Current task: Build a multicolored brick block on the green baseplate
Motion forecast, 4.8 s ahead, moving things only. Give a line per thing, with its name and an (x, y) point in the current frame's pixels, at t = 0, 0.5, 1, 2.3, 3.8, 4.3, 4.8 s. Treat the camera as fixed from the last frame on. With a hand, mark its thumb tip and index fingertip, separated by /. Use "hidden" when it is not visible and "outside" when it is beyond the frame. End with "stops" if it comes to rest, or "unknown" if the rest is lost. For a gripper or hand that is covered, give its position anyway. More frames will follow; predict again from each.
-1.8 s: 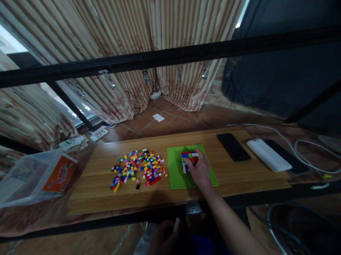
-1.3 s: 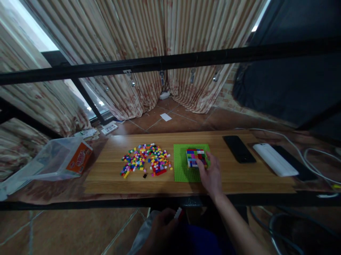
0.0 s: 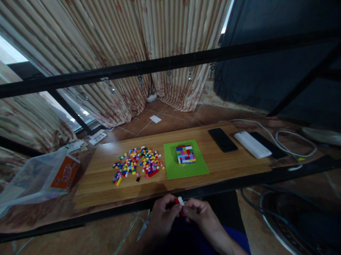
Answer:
long white brick: (181, 201) (195, 175) (191, 156) stops
red brick: (177, 201) (169, 202) (173, 189) hidden (181, 159) stops
left hand: (183, 204)/(181, 209) (172, 196)/(171, 205) (176, 188)/(175, 180) (187, 171)/(185, 157) (182, 162)/(184, 159) stops
right hand: (183, 208)/(182, 215) (199, 177)/(196, 176) (193, 155)/(193, 157) (194, 152)/(194, 156) (203, 152)/(200, 155) (202, 152)/(200, 155) (193, 153)/(195, 153)

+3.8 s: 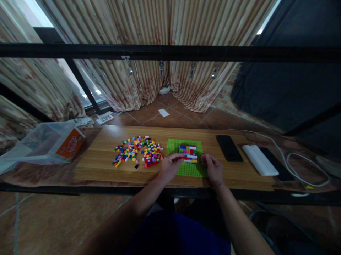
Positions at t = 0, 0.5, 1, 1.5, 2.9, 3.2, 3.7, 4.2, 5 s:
long red brick: (152, 164) (152, 164) (152, 164) (152, 164) hidden hidden (174, 163) (195, 161) (193, 159)
left hand: (182, 159)/(185, 157) (182, 159)/(185, 157) (183, 159)/(186, 157) (179, 162)/(181, 157) (159, 165)/(163, 162) (151, 165)/(154, 164) (170, 166)/(172, 164) (180, 163)/(183, 158) (183, 168)/(188, 159)
right hand: (206, 155)/(201, 157) (205, 155)/(201, 158) (196, 153)/(197, 154) (188, 155)/(195, 153) (198, 154)/(196, 155) (200, 155)/(198, 155) (194, 166)/(192, 163) (199, 164)/(198, 164) (195, 160)/(195, 160)

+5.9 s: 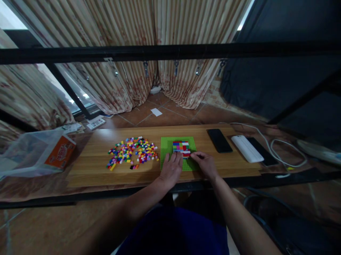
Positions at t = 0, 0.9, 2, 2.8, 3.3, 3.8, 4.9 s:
small orange brick: hidden hidden hidden (144, 156) (196, 153) (189, 148) (189, 148)
left hand: (178, 163)/(182, 155) (104, 175)/(101, 167) (114, 165)/(115, 157) (109, 165)/(114, 158) stops
right hand: (190, 154)/(191, 156) (172, 138)/(175, 133) (165, 145)/(165, 143) (145, 158)/(141, 159) (195, 153)/(196, 154) (188, 148)/(189, 149) (187, 148)/(191, 150)

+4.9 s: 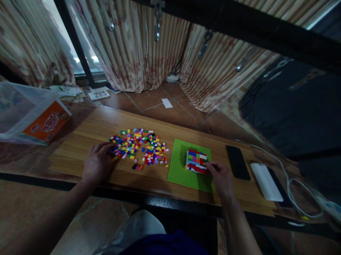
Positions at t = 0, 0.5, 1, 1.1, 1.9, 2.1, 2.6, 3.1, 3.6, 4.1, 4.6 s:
small yellow brick: hidden hidden hidden hidden hidden hidden (158, 155) (166, 156) (165, 160) (165, 155) (160, 149)
right hand: (206, 163)/(207, 165) (205, 163)/(206, 165) (174, 154)/(173, 153) (168, 150)/(166, 150) (162, 154)/(162, 154) (161, 154)/(160, 154) (159, 154)/(157, 156) (167, 156)/(169, 151) (164, 160)/(164, 158) (162, 156)/(162, 154) (158, 150)/(158, 149)

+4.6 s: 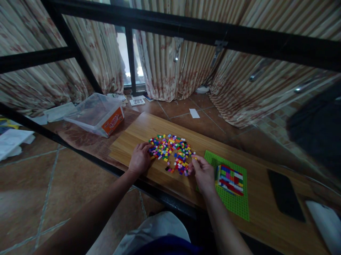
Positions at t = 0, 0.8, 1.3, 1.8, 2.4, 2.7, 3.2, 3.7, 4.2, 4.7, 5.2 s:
small yellow brick: (193, 157) (214, 164) (247, 187) (242, 183) (246, 183) (240, 181) (250, 186) (246, 182) (246, 182) (245, 184) hidden
right hand: (193, 157)/(191, 156) (211, 166)/(212, 162) (249, 188)/(246, 187) (243, 185)/(243, 183) (246, 183)/(248, 180) (240, 180)/(242, 177) (250, 187)/(250, 182) (246, 186)/(242, 177) (244, 184)/(244, 178) (245, 185)/(242, 178) (245, 184)/(245, 177)

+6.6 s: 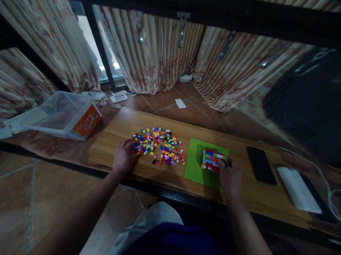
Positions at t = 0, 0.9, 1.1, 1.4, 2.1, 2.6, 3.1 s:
small black brick: (155, 161) (155, 161) (155, 161) (155, 161) (155, 161) (162, 160) (229, 174)
right hand: (219, 159)/(226, 156) (179, 156)/(176, 157) (183, 158)/(181, 158) (176, 164)/(176, 161) (157, 165)/(157, 159) (160, 163)/(157, 160) (231, 174)/(226, 172)

